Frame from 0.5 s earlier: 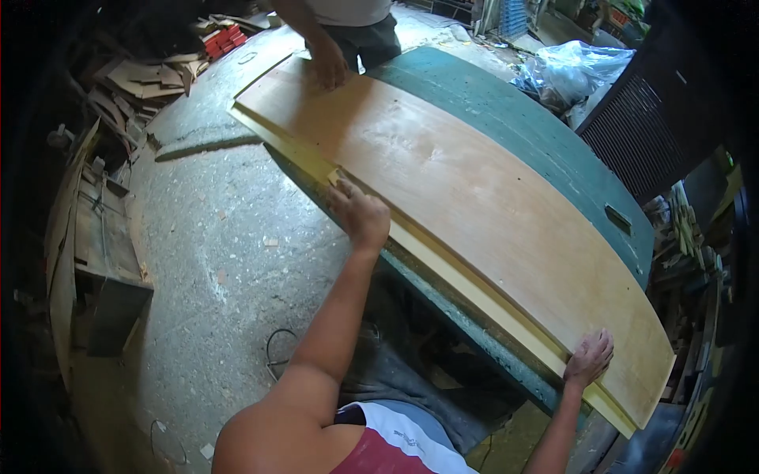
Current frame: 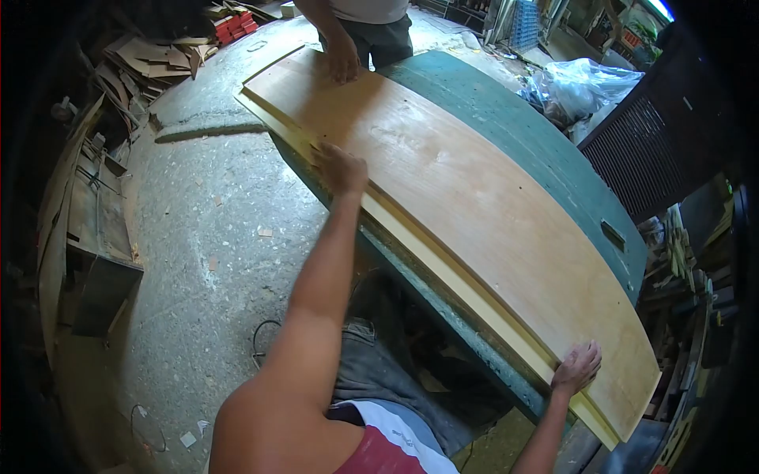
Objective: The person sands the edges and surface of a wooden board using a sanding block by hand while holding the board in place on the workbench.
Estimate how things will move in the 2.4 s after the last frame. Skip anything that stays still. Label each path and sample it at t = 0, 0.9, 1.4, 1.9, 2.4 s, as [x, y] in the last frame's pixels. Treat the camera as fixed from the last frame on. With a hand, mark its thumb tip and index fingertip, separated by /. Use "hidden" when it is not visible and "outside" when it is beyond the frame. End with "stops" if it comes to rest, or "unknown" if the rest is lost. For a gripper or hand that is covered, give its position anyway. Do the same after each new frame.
small yellowish sanding block: [318, 149] [308, 141] [319, 145] [304, 137] [294, 130]
left hand: [356, 159]/[322, 144] [342, 150]/[314, 135] [350, 152]/[319, 139] [334, 137]/[308, 128] [332, 137]/[301, 123]

